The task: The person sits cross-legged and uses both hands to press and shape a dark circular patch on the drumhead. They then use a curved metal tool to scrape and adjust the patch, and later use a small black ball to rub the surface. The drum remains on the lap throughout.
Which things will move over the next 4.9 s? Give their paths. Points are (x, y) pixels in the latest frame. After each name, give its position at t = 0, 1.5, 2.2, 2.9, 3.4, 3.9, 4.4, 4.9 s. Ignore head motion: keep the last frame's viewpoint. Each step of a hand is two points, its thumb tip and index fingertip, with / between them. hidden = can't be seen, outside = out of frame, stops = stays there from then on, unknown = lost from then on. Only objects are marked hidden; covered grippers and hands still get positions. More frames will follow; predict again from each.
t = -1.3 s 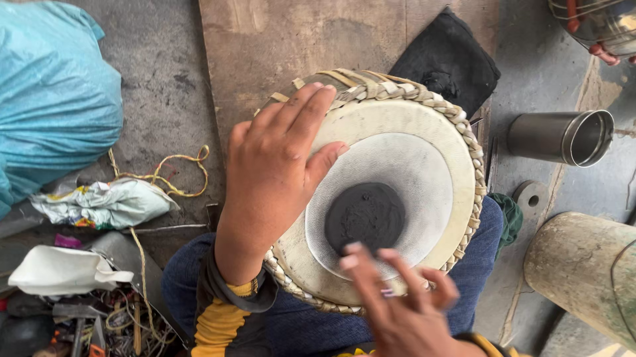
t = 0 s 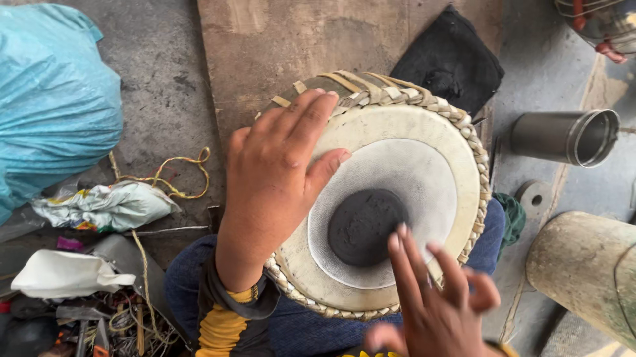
tabla drum with braided rim: (374, 198) (380, 197) (386, 195) (378, 197) (382, 198) (380, 197) (384, 191) (379, 193)
left hand: (342, 156)/(324, 97) (350, 168)/(319, 98) (339, 160)/(296, 111) (355, 176)/(326, 95) (353, 176)/(331, 98) (353, 181)/(330, 102) (349, 183)/(324, 107) (340, 186)/(315, 116)
right hand: (366, 321)/(399, 233) (351, 339)/(358, 247) (437, 294)/(481, 255) (371, 301)/(377, 221) (371, 329)/(375, 237) (374, 323)/(381, 235) (378, 319)/(388, 245) (421, 326)/(426, 248)

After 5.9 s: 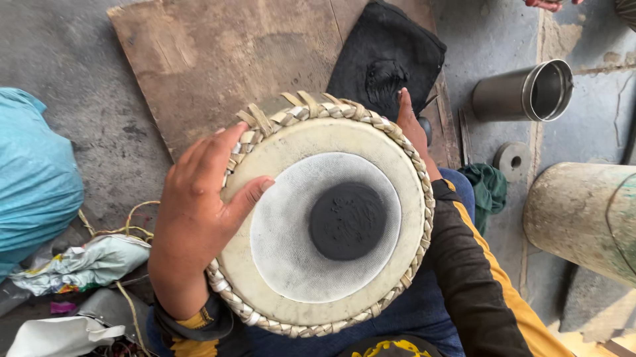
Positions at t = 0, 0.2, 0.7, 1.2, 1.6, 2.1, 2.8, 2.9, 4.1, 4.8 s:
tabla drum with braided rim: (320, 216) (325, 210) (327, 215) (323, 212) (323, 217) (324, 216) (327, 212) (329, 211) (334, 217) (330, 217)
left hand: (272, 180)/(241, 123) (271, 180)/(242, 124) (278, 170)/(248, 114) (262, 159)/(238, 111) (262, 160)/(238, 115) (259, 161)/(240, 117) (258, 162)/(241, 119) (258, 162)/(241, 119) (282, 169)/(262, 119) (283, 167)/(261, 117)
right hand: (383, 117)/(411, 77) (379, 113)/(409, 75) (409, 107)/(412, 93) (358, 311)/(354, 231) (332, 344)/(335, 239) (331, 351)/(337, 237) (332, 289)/(344, 206) (333, 276)/(353, 199) (338, 289)/(330, 210) (348, 302)/(371, 211)

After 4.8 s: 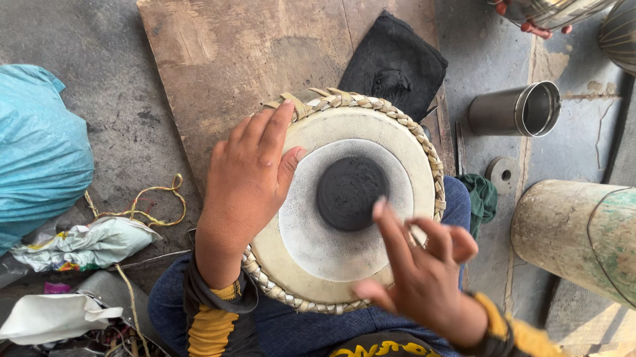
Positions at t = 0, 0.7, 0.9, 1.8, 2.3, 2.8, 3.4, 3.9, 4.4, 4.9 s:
tabla drum with braided rim: (342, 202) (342, 199) (348, 199) (357, 194) (344, 196) (346, 193) (345, 199) (347, 199) (349, 198) (355, 198)
left hand: (301, 154)/(285, 107) (318, 160)/(295, 103) (313, 163)/(296, 107) (298, 161)/(278, 117) (295, 161)/(277, 111) (303, 158)/(285, 107) (274, 150)/(247, 131) (317, 162)/(290, 108) (317, 163)/(290, 109) (315, 161)/(285, 111)
right hand: (356, 279)/(379, 198) (363, 277)/(342, 222) (344, 280)/(333, 206) (398, 284)/(411, 246) (347, 295)/(323, 223) (316, 280)/(332, 199) (413, 277)/(430, 218) (346, 313)/(336, 236) (328, 296)/(346, 214) (386, 312)/(400, 242)

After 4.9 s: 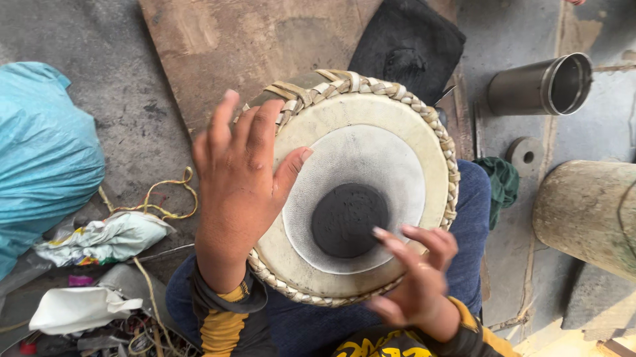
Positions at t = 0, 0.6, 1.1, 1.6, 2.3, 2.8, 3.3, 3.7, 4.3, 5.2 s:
tabla drum with braided rim: (350, 190) (342, 188) (343, 184) (354, 178) (342, 190) (347, 185) (339, 184) (339, 193) (342, 188) (317, 195)
left hand: (307, 153)/(272, 100) (312, 162)/(285, 100) (313, 158)/(289, 95) (312, 158)/(283, 93) (306, 159)/(277, 98) (307, 159)/(274, 97) (262, 163)/(229, 140) (298, 153)/(271, 98) (301, 151)/(276, 96) (249, 225)/(207, 188)
right hand: (382, 310)/(397, 238) (362, 302)/(340, 227) (341, 280)/(366, 198) (431, 254)/(454, 213) (352, 278)/(347, 203) (355, 237)/(386, 168) (430, 224)/(467, 177) (364, 246)/(345, 211) (334, 237)/(348, 164) (431, 122)/(421, 105)

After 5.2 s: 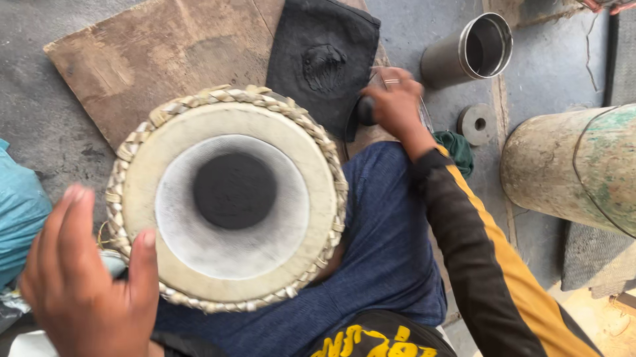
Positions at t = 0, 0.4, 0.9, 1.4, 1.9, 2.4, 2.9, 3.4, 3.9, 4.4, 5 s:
curved metal scraper strip: (379, 71) (338, 102) (443, 271) (454, 292) (477, 347) (446, 312) (430, 315) outside (423, 341) (412, 334) (409, 289)
left hand: (144, 243)/(83, 215) (307, 320)/(303, 312) (394, 285)/(386, 260) (369, 286)/(372, 282) (369, 320)/(374, 315) (355, 318)/(359, 315) (348, 322)/(352, 319) (348, 331)/(351, 329) (338, 318)/(340, 319) (348, 323)/(339, 312) (366, 316)/(331, 316)
right hand: (369, 110)/(354, 96) (372, 99)/(368, 93) (414, 274)/(409, 265) outside (524, 344)/outside outside (502, 323)/outside (421, 303)/(402, 279) (405, 288)/(391, 286) (398, 280)/(375, 275) (400, 265)/(394, 268)

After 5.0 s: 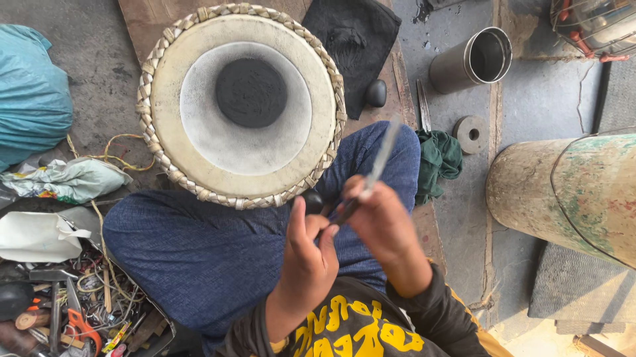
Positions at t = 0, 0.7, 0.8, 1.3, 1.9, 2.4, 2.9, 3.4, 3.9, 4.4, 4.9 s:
curved metal scraper strip: (370, 177) (349, 173) (344, 170) (336, 190) (304, 150) (268, 30) (294, 116) (293, 126) (292, 123) (290, 125) (288, 119)
left hand: (331, 229)/(297, 202) (312, 227)/(294, 204) (309, 226)/(289, 203) (309, 240)/(296, 214) (246, 189)/(242, 165) (210, 62)/(206, 48) (234, 134)/(230, 116) (244, 167)/(242, 146) (238, 151)/(238, 137) (238, 147)/(234, 137) (235, 142)/(229, 134)
right hand: (370, 189)/(364, 190) (371, 35)/(377, 32) (368, 30)/(367, 28) (376, 59)/(375, 41) (379, 154)/(364, 145) (350, 78)/(332, 51) (376, 140)/(351, 117) (376, 145)/(352, 123) (371, 149)/(346, 124) (365, 152)/(341, 125) (364, 139)/(337, 118)

